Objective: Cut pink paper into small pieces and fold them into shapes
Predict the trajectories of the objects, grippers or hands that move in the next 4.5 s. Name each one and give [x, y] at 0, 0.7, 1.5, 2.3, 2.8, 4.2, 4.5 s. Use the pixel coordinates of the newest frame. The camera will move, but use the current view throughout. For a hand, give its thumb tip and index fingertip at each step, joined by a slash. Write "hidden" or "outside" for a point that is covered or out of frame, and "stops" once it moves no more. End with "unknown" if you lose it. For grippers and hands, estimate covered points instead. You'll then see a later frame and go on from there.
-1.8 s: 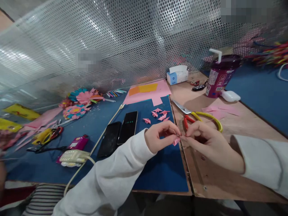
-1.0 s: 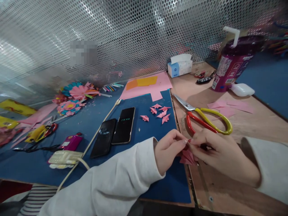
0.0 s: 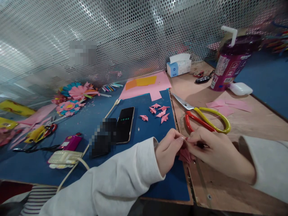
partly folded pink origami piece: [184, 154] [181, 153] [181, 153] [182, 155] [172, 142] hidden hidden
left hand: [185, 135]/[185, 143] [184, 132]/[184, 141] [184, 133]/[184, 141] [185, 138]/[184, 141] [182, 132]/[179, 135] [191, 154]/[182, 148] [189, 155]/[186, 151]
right hand: [188, 139]/[194, 149] [187, 139]/[192, 148] [187, 138]/[192, 148] [186, 138]/[193, 148] [181, 142]/[185, 141] [184, 158]/[191, 156] [185, 159]/[192, 157]

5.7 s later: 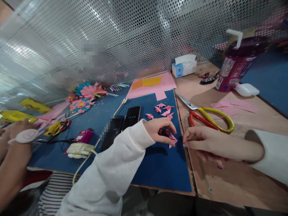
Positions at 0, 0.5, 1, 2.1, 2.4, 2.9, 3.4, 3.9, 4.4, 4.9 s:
partly folded pink origami piece: [173, 140] [170, 150] [179, 172] hidden hidden hidden [187, 167] [184, 125] [185, 120] [187, 123]
left hand: [175, 147]/[175, 134] [173, 151]/[168, 149] [177, 187]/[176, 179] [180, 185]/[180, 175] [183, 182]/[181, 175] [185, 181]/[184, 175] [180, 168]/[182, 164] [183, 124]/[181, 123] [183, 120]/[181, 120] [187, 133]/[179, 113]
right hand: [181, 144]/[185, 147] [156, 121]/[173, 138] [125, 132]/[147, 144] [123, 136]/[146, 145] [123, 136]/[147, 144] [124, 137]/[149, 144] [131, 121]/[154, 140] [184, 114]/[180, 122] [185, 123]/[184, 128] [185, 128]/[187, 140]

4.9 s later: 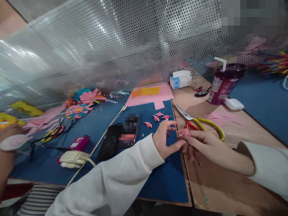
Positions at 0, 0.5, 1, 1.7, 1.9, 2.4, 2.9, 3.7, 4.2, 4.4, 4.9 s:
partly folded pink origami piece: [184, 133] [179, 140] [179, 145] [179, 146] [179, 146] [179, 149] [180, 151] [182, 152] [182, 156] [183, 157] [183, 153]
left hand: [185, 142]/[177, 123] [176, 140]/[183, 134] [182, 148]/[185, 149] [187, 150]/[187, 147] [188, 151]/[187, 148] [201, 197]/[197, 199] [190, 153]/[187, 153] [187, 159]/[189, 154] [190, 160]/[193, 159] [190, 160]/[193, 160] [189, 153]/[191, 152]
right hand: [183, 137]/[184, 150] [183, 144]/[182, 146] [186, 143]/[189, 145] [185, 143]/[189, 146] [186, 144]/[189, 147] [201, 197]/[208, 191] [185, 146]/[187, 147] [183, 141]/[177, 138] [174, 118]/[167, 120] [173, 114]/[167, 116] [158, 120]/[147, 118]

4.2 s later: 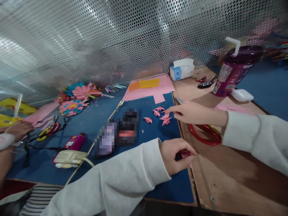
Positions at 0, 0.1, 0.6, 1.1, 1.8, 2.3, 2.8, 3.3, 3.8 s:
partly folded pink origami piece: [185, 154] [186, 155] [186, 151] [181, 145] [178, 144] [186, 145] [182, 141] [177, 143] [175, 144]
left hand: [195, 159]/[197, 157] [195, 159]/[198, 158] [193, 151]/[195, 149] [196, 152]/[195, 144] [195, 151]/[190, 140] [194, 151]/[191, 139] [187, 148]/[188, 137] [188, 147]/[187, 143] [196, 151]/[190, 145]
right hand: [175, 113]/[167, 114] [174, 108]/[168, 110] [158, 116]/[145, 114] [171, 111]/[155, 109] [206, 158]/[196, 156] unknown

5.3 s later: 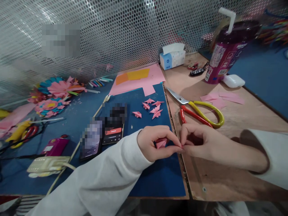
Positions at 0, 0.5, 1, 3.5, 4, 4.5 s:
partly folded pink origami piece: [162, 143] [163, 145] [164, 144] [185, 151] stops
left hand: [184, 151]/[178, 148] [184, 157]/[180, 154] [186, 155]/[180, 153] [184, 147]/[184, 164] stops
right hand: [177, 151]/[185, 148] [181, 161]/[188, 157] [183, 158]/[190, 157] [190, 151]/[192, 162] stops

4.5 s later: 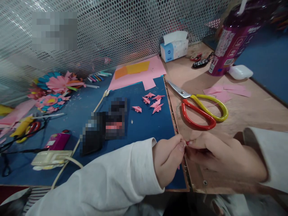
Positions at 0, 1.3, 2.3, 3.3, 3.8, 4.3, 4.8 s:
partly folded pink origami piece: [185, 146] [184, 145] [177, 141] [166, 147] [167, 143] [179, 159] [179, 159]
left hand: [185, 141]/[184, 159] [184, 138]/[181, 158] [181, 132]/[180, 138] [190, 149]/[179, 154] [183, 135]/[178, 143] [185, 137]/[185, 159] [183, 137]/[182, 157]
right hand: [190, 145]/[192, 154] [191, 143]/[193, 152] [184, 135]/[189, 139] [179, 152]/[186, 154] [181, 142]/[189, 147] [188, 147]/[190, 154] [186, 146]/[188, 152]

